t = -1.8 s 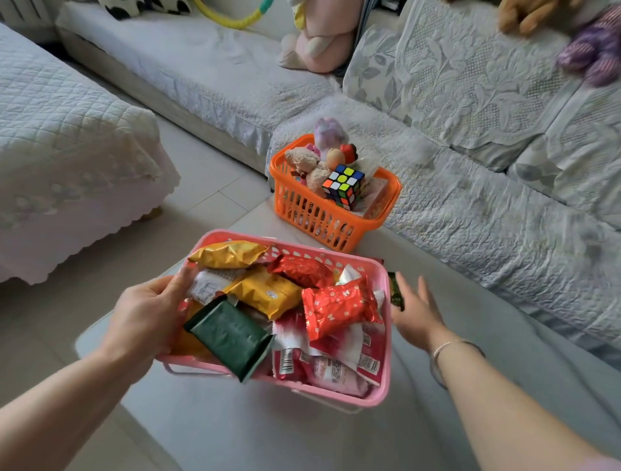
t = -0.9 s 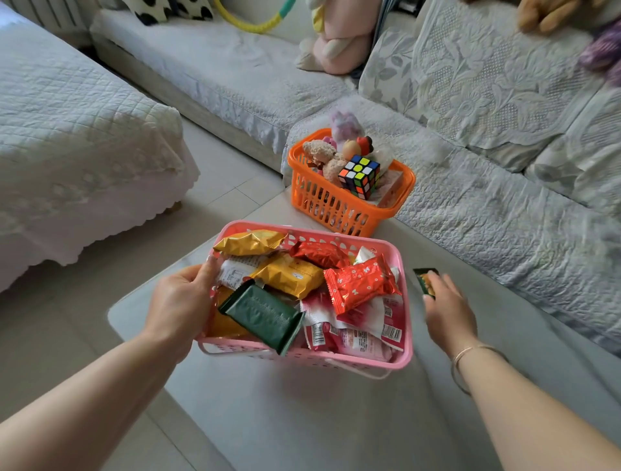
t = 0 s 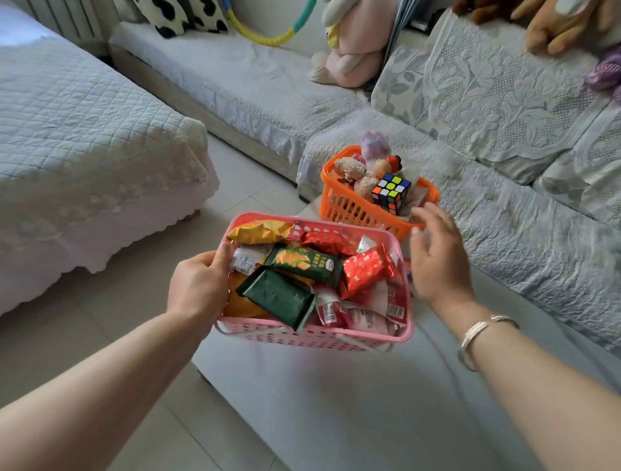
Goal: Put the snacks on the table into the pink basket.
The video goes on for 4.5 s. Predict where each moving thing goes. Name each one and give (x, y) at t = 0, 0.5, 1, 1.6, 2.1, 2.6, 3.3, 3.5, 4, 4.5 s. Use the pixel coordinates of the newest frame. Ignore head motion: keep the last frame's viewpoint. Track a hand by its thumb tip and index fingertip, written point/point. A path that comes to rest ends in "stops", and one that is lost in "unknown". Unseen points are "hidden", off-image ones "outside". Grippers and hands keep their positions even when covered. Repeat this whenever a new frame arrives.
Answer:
pink plastic basket: (315, 282) (327, 248) (326, 251) (327, 266) (318, 288) (314, 260) (307, 252) (307, 257) (310, 283) (301, 302)
pink snack packet: hidden (410, 266) (425, 263) (449, 257) (352, 241) (346, 210) stops
red snack packet: hidden hidden hidden hidden hidden (407, 290) (402, 289) (414, 293) (325, 229) (293, 245)
left hand: (229, 235)/(241, 259) (252, 217)/(264, 236) (251, 224)/(264, 241) (246, 233)/(259, 255) (233, 243)/(248, 264) (234, 230)/(246, 251) (233, 226)/(242, 243) (229, 230)/(239, 247) (229, 244)/(241, 265) (214, 254)/(227, 271)
right hand: (415, 228)/(412, 212) (409, 272)/(414, 256) (395, 270)/(398, 270) (446, 261)/(448, 248) (345, 244)/(362, 219) (411, 267)/(424, 246) (398, 306)/(393, 283) (414, 308)/(410, 282) (340, 249)/(316, 200) (296, 246)/(284, 206)

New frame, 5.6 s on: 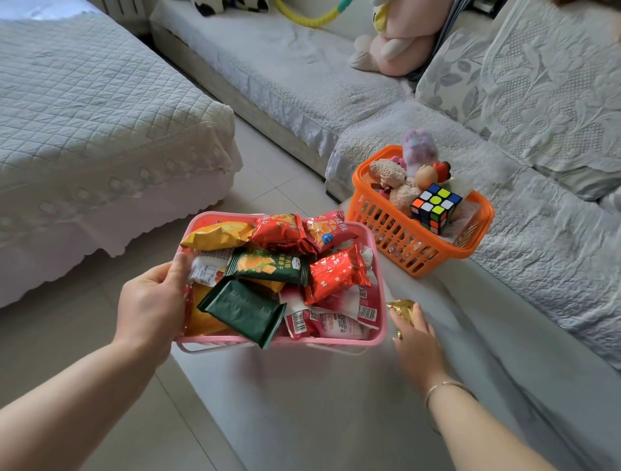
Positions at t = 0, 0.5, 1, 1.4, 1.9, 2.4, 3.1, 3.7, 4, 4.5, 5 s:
pink plastic basket: (283, 280) (300, 315) (297, 389) outside outside (579, 387) (372, 256) (377, 215) (376, 209) (376, 201) (376, 201)
gold foil snack packet: (402, 313) (445, 266) (338, 281) (386, 260) stops
left hand: (189, 244)/(203, 266) (198, 260)/(212, 286) (205, 272)/(217, 306) (262, 274)/(272, 306) (400, 208)/(392, 249) (401, 188)/(392, 227) (319, 210)/(317, 226) (330, 191)/(330, 204) (330, 190)/(327, 204) (372, 157)/(367, 168) (368, 170)/(370, 177)
right hand: (397, 332)/(392, 303) (442, 298)/(441, 263) (352, 351)/(339, 289) (491, 342)/(471, 316) outside outside/(614, 296) (434, 302)/(451, 291) (440, 275)/(454, 268) (443, 268)/(455, 270) (464, 225)/(480, 229) (467, 251)/(478, 246)

